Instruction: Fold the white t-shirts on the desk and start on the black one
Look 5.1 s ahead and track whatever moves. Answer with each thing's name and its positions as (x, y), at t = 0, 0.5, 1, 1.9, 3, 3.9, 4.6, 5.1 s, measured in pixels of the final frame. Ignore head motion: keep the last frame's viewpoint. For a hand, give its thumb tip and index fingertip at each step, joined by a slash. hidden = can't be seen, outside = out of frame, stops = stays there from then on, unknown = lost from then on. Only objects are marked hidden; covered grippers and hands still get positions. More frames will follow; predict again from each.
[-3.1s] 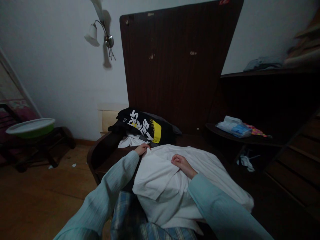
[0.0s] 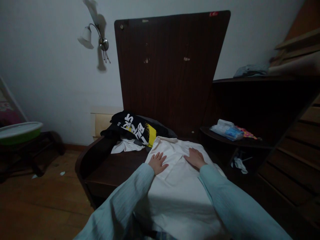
left hand: (167, 165)/(166, 157) (164, 157)/(165, 157) (144, 172)/(149, 161) (163, 177)/(164, 176) (168, 178)/(163, 182) (167, 183)/(167, 183) (155, 175)/(154, 164) (153, 178)/(151, 166)
right hand: (183, 156)/(186, 151) (174, 158)/(173, 154) (180, 150)/(183, 153) (177, 153)/(176, 153) (182, 154)/(182, 155) (180, 156)/(179, 156) (181, 158)/(178, 157) (158, 147)/(156, 144)

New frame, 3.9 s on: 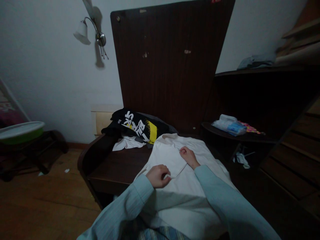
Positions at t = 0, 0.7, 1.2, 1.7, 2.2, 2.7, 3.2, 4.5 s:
white t-shirt: (182, 183) (182, 182) (177, 183) (176, 181) (183, 184) (183, 189) (175, 188) (177, 187)
left hand: (169, 179)/(169, 179) (156, 172)/(155, 161) (155, 174)/(153, 163) (154, 177)/(150, 166) (169, 157)/(168, 147) (162, 161)/(160, 153) (144, 161)/(143, 153) (144, 162)/(144, 154)
right hand: (181, 153)/(180, 152) (182, 154)/(180, 153) (160, 144)/(157, 141) (157, 138)/(153, 136) (171, 148)/(168, 145) (174, 165)/(174, 156) (157, 164)/(156, 156) (230, 160)/(224, 158)

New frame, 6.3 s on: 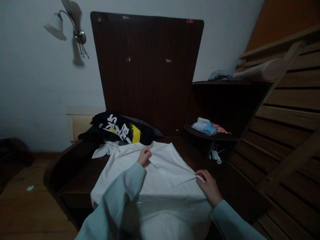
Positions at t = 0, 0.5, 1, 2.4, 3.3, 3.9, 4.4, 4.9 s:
left hand: (151, 153)/(149, 154) (153, 156)/(156, 156) (154, 159)/(156, 157) (153, 160)/(155, 160) (118, 154)/(119, 152) (122, 146)/(121, 149) (120, 150)/(122, 148) (121, 160)/(122, 154)
right hand: (198, 177)/(196, 176) (176, 191)/(173, 186) (176, 182)/(173, 184) (165, 153)/(168, 148) (173, 148)/(170, 144) (177, 139)/(175, 139) (185, 143)/(185, 145) (181, 154)/(181, 148)

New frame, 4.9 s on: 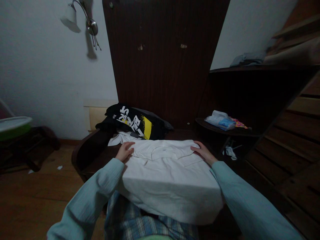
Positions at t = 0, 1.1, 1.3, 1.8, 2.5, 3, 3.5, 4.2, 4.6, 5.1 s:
white t-shirt: (170, 177) (170, 178) (171, 179) (169, 178) (169, 179) (168, 177) (166, 177) (162, 176) (170, 178) (170, 180)
left hand: (133, 149)/(134, 144) (141, 153)/(141, 159) (140, 151)/(141, 155) (139, 153)/(137, 150) (131, 150)/(129, 147) (133, 144)/(133, 143) (140, 147)/(142, 145) (140, 149)/(142, 148) (142, 150)/(142, 149) (138, 161)/(140, 155)
right hand: (192, 147)/(192, 142) (194, 152)/(193, 158) (195, 150)/(192, 150) (187, 154)/(192, 150) (194, 150)/(195, 149) (193, 146)/(193, 147) (170, 136)/(170, 136) (155, 142)/(154, 137) (193, 164)/(187, 153) (191, 162)/(187, 157)

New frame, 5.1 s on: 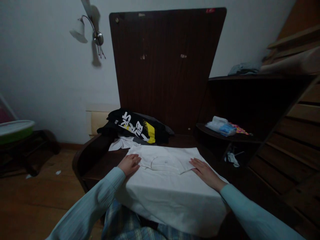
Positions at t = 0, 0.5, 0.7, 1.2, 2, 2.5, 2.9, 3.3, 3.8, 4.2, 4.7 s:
white t-shirt: (171, 187) (171, 184) (172, 184) (171, 184) (170, 184) (168, 178) (170, 180) (168, 179) (170, 181) stops
left hand: (138, 166)/(141, 160) (141, 163)/(144, 161) (139, 161)/(143, 160) (137, 159)/(141, 156) (140, 143)/(141, 143) (148, 155)/(149, 153) (154, 163)/(153, 156) (152, 173)/(147, 163) (138, 161)/(137, 155) (136, 162)/(138, 157) (138, 182)/(138, 176)
right hand: (192, 168)/(188, 163) (192, 163)/(188, 163) (191, 160)/(191, 164) (191, 158)/(192, 163) (191, 146)/(189, 147) (176, 154)/(175, 150) (185, 163)/(183, 157) (175, 160)/(172, 152) (156, 164)/(155, 156) (157, 163)/(156, 155) (160, 159)/(160, 155)

